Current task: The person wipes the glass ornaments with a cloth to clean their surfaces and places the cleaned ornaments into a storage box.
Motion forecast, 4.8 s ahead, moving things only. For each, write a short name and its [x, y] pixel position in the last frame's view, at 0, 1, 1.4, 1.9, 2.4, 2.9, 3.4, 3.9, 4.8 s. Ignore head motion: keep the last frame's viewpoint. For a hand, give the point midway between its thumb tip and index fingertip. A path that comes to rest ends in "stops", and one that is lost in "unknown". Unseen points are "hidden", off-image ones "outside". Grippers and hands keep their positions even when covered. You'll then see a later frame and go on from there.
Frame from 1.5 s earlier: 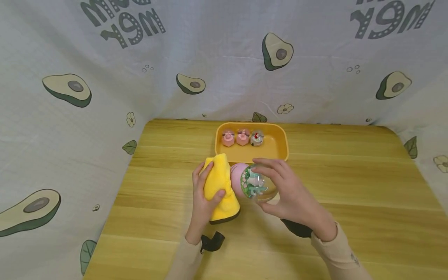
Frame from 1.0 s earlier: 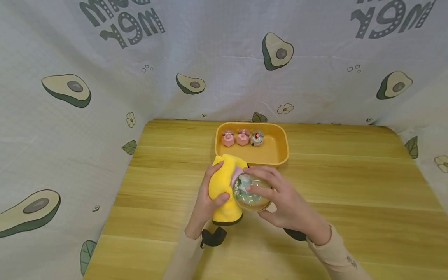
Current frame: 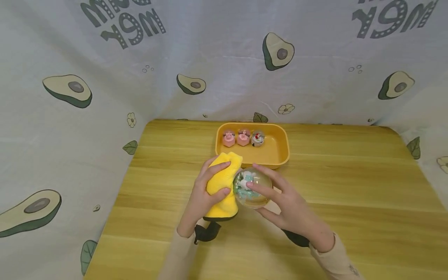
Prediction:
yellow cleaning cloth: [223, 186] [228, 185] [228, 186] [232, 184] [231, 188] [236, 184] [234, 186] [237, 186] [231, 183]
large snow globe with pink base: [248, 187] [254, 184] [255, 190] [259, 184] [257, 189] [262, 186] [262, 188] [264, 188] [257, 185]
left hand: [239, 179] [246, 185] [247, 187] [251, 187] [251, 188] [257, 191] [254, 190] [257, 192] [250, 192]
right hand: [259, 198] [267, 185] [266, 197] [271, 183] [265, 197] [273, 182] [274, 190] stops

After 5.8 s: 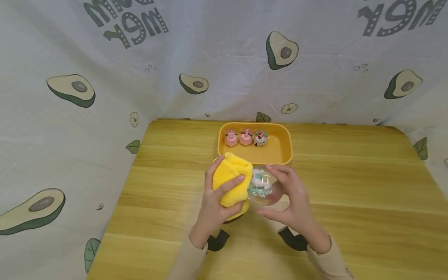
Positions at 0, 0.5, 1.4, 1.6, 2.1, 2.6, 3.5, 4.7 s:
left hand: [252, 192] [252, 191] [246, 186] [247, 187] [254, 188] [248, 187] [252, 191] [240, 189]
right hand: [271, 189] [269, 199] [266, 196] [266, 196] [271, 184] [267, 191] [277, 182] [284, 177]

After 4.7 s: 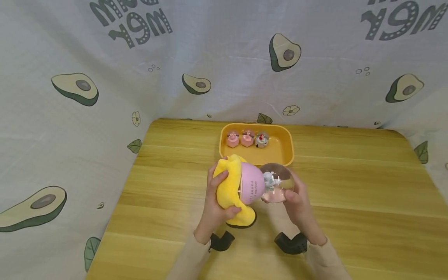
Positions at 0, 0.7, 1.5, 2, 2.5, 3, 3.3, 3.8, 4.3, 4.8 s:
yellow cleaning cloth: [230, 191] [228, 193] [230, 198] [208, 196] [177, 204] [194, 212] stops
large snow globe with pink base: [266, 184] [265, 189] [265, 187] [274, 188] [279, 180] [280, 176] [282, 173] [287, 151] [286, 146] [281, 146]
left hand: [242, 190] [237, 184] [243, 188] [223, 188] [192, 193] [218, 204] [224, 208] stops
right hand: [286, 178] [282, 187] [283, 182] [288, 183] [293, 176] [293, 173] [296, 169] [300, 146] [298, 138] [290, 138]

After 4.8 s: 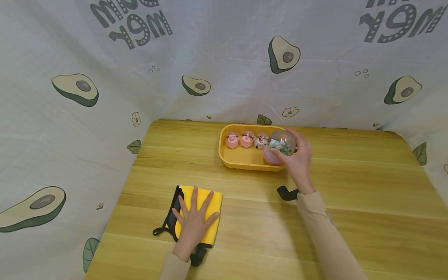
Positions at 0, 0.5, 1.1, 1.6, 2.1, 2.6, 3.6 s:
right hand: [289, 139] [285, 143] [285, 144] [292, 143] [292, 146] [276, 157] [270, 159]

